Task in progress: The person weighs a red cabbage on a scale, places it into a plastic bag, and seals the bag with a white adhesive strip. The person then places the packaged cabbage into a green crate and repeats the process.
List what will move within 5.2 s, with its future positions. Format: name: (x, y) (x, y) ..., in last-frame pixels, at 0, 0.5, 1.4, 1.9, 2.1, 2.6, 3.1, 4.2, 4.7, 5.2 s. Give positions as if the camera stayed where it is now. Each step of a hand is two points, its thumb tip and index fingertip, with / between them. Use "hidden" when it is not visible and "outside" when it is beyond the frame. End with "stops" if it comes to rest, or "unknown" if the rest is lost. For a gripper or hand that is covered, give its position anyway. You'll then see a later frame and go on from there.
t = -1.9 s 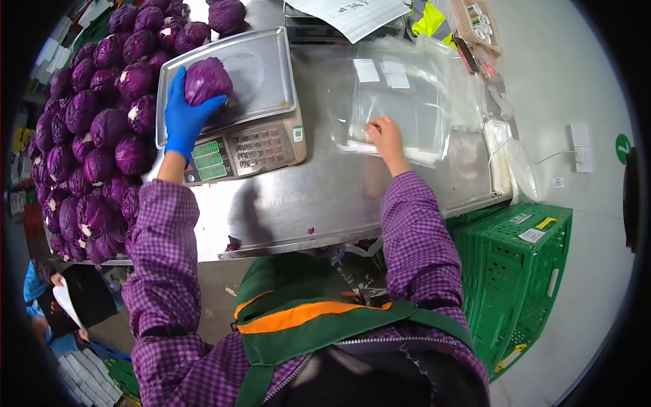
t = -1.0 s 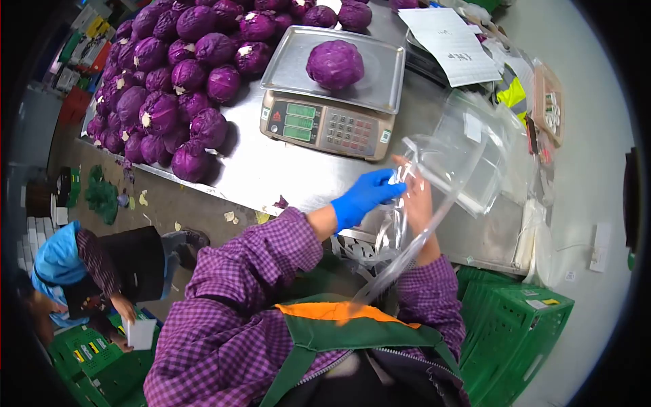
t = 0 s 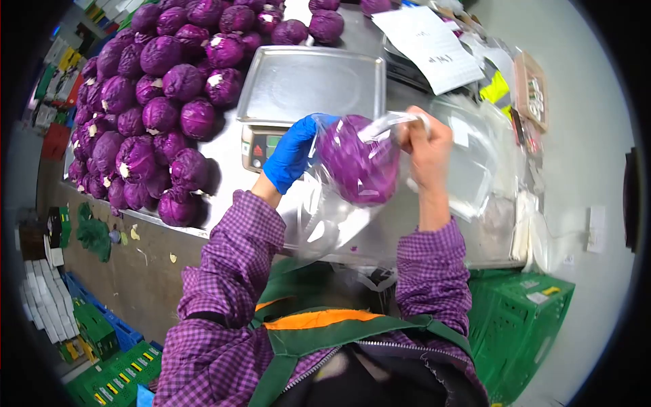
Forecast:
red cabbage: (358, 158) (431, 226) (407, 242) (407, 242) (407, 242) (407, 242) (408, 243) (462, 262) hidden hidden
clear plastic bag with label: (348, 183) (447, 244) (404, 277) (401, 292) (403, 293) (401, 285) (412, 255) (468, 281) hidden hidden
white adhesive backing strip: (392, 122) (455, 268) (401, 316) (380, 332) (384, 334) hidden hidden hidden hidden hidden
left hand: (315, 117)/(328, 115) (462, 214)/(468, 211) (369, 302)/(371, 283) (355, 314)/(360, 314) (357, 316)/(360, 318) (358, 324)/(364, 309) (370, 256)/(374, 253) (477, 269)/(479, 255) (411, 233)/(413, 211) (193, 89)/(159, 63)
right hand: (406, 120)/(402, 142) (437, 287)/(450, 278) (403, 312)/(424, 299) (405, 338)/(416, 329) (366, 339)/(372, 333) (407, 365)/(408, 357) (431, 279)/(435, 268) (459, 298)/(471, 276) (557, 317)/(556, 309) (578, 285)/(578, 278)

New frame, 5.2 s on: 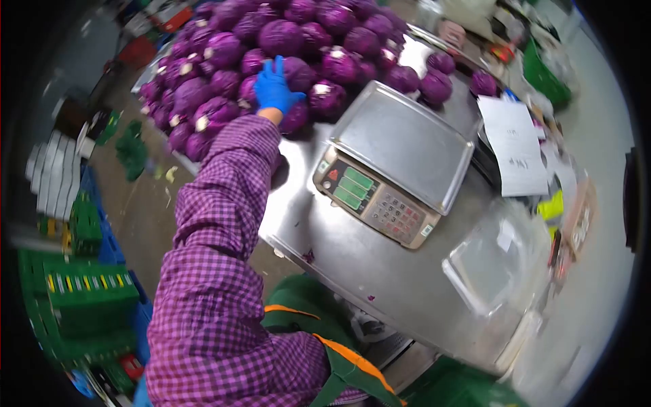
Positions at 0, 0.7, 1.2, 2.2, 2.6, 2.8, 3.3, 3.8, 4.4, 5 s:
red cabbage: (294, 75) (318, 60) (377, 129) (377, 129) (366, 128) (375, 163) (429, 288) (412, 281) stops
clear plastic bag with label: (495, 254) (492, 259) (459, 302) (370, 253) (353, 146) (323, 163) (416, 301) (398, 319) (397, 326) (391, 326)
white adhesive backing strip: hidden hidden hidden hidden hidden hidden (398, 333) (371, 369) (389, 378) (446, 402)
left hand: (303, 88)/(283, 47) (312, 64)/(318, 58) (434, 252)/(462, 203) (350, 191)/(365, 189) (340, 117)/(345, 111) (348, 132)/(362, 125) (424, 298)/(430, 300) (378, 340)/(381, 316) (354, 344)/(360, 344) (337, 348)/(348, 335)
right hand: outside/(540, 404) (476, 276)/(482, 274) (463, 307)/(461, 303) (413, 220)/(410, 217) (411, 128)/(397, 136) (429, 146)/(411, 151) (412, 347)/(420, 335) (400, 367)/(404, 367) (353, 367)/(360, 364) outside

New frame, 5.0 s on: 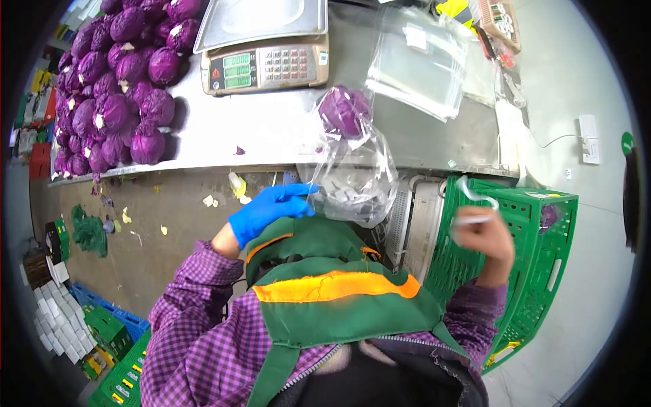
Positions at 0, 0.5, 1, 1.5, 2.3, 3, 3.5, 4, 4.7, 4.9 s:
red cabbage: (344, 111) (344, 117) (348, 120) (350, 127) (354, 121) hidden hidden hidden hidden hidden
red cabbage: outside outside outside outside outside outside outside outside (243, 8) (246, 11)
clear plastic bag with label: (348, 155) (343, 122) (346, 116) (346, 119) (379, 119) hidden hidden hidden hidden hidden
clear plastic bag with label: hidden hidden hidden hidden hidden (414, 65) (414, 65) (414, 65) (413, 75) (401, 87)
left hand: (302, 202)/(309, 188) (308, 149)/(318, 147) (308, 112)/(309, 99) (310, 104)/(320, 108) (358, 105)/(369, 108) (376, 93)/(377, 84) outside outside (223, 12)/(261, 15) (332, 51)/(329, 22)
right hand: (456, 242)/(457, 227) (377, 126)/(374, 121) (378, 106)/(370, 112) (376, 89)/(375, 98) (400, 135)/(404, 112) (555, 273)/(561, 280) (542, 144)/(544, 139) outside (417, 74)/(417, 77) (431, 84)/(429, 87)

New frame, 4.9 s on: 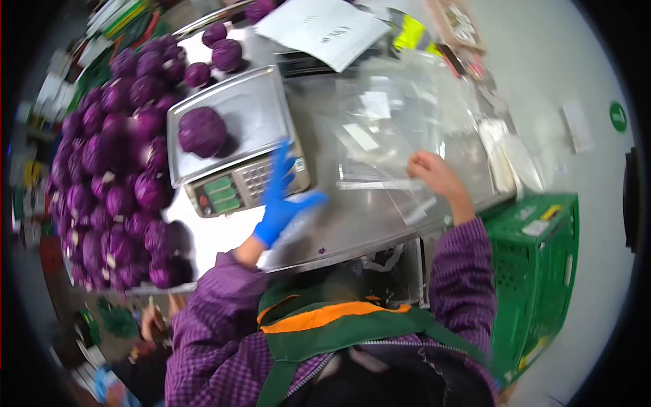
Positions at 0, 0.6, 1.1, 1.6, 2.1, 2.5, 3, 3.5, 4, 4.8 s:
red cabbage: (202, 131) (202, 131) (202, 131) (223, 129) (331, 228) (409, 260) (384, 236) stops
clear plastic bag with label: (381, 163) (411, 229) (357, 212) (240, 124) (347, 255) (415, 250) (390, 252) (380, 248) (380, 267) (376, 261)
white adhesive backing strip: hidden hidden hidden hidden (357, 207) (443, 321) (411, 311) (389, 304) (391, 329) (465, 334)
left hand: (305, 187)/(291, 149) (372, 258)/(383, 249) (358, 71)/(358, 65) (346, 57)/(340, 52) (287, 225)/(299, 211) (378, 241)/(387, 229) (394, 300)/(401, 277) (350, 288)/(324, 263) (362, 313)/(367, 314) (347, 327)/(350, 313)
right hand: (410, 168)/(409, 170) (442, 206)/(435, 199) (347, 192)/(341, 187) (258, 109)/(259, 104) (363, 203)/(355, 201) (439, 307)/(452, 305) (411, 290)/(433, 264) (430, 285)/(427, 284) (416, 317)/(420, 310) (468, 332)/(467, 324)

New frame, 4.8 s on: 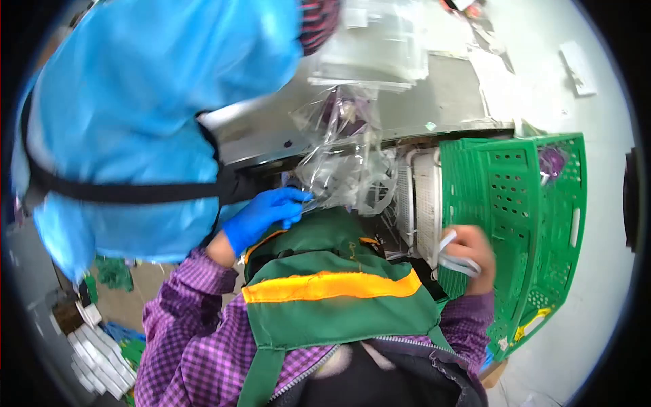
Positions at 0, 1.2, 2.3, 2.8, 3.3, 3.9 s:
red cabbage: (345, 112) (342, 111) (582, 218) hidden hidden hidden
large red cabbage: hidden hidden (93, 75) (93, 75) (119, 59) (160, 39)
clear plastic bag with label: (344, 151) (337, 116) (581, 215) hidden hidden hidden
left hand: (297, 209)/(304, 197) (305, 90)/(308, 93) (430, 151)/(438, 123) unknown
right hand: (458, 256)/(456, 247) (377, 90)/(375, 97) (574, 221)/(582, 223) unknown

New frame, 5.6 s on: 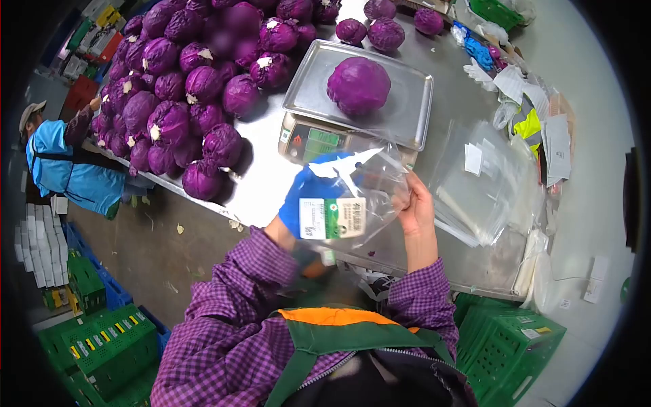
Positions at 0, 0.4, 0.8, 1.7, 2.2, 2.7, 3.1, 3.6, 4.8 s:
large red cabbage: (358, 86) (358, 81) (366, 120) (405, 235) (405, 235) (405, 235) (405, 235) (405, 235) (401, 244)
clear plastic bag with label: (351, 198) (330, 99) (349, 118) (410, 271) (400, 272) (398, 273) (397, 280) (394, 277) (400, 245)
white adhesive backing strip: hidden hidden hidden (382, 326) (379, 321) (378, 319) (357, 323) hidden hidden
left hand: (334, 169)/(346, 157) (321, 79)/(324, 73) (339, 71)/(355, 70) (407, 309)/(425, 269) (363, 297)/(366, 300) (353, 302)/(356, 305) (353, 305)/(356, 307) (339, 306)/(345, 295) (381, 225)/(381, 210)
right hand: (408, 176)/(402, 168) (399, 75)/(393, 77) (415, 93)/(401, 93) (413, 303)/(432, 284) (410, 315)/(425, 299) (416, 322)/(424, 309) (361, 332)/(366, 326) (399, 380)/(402, 373) (436, 246)/(442, 243)

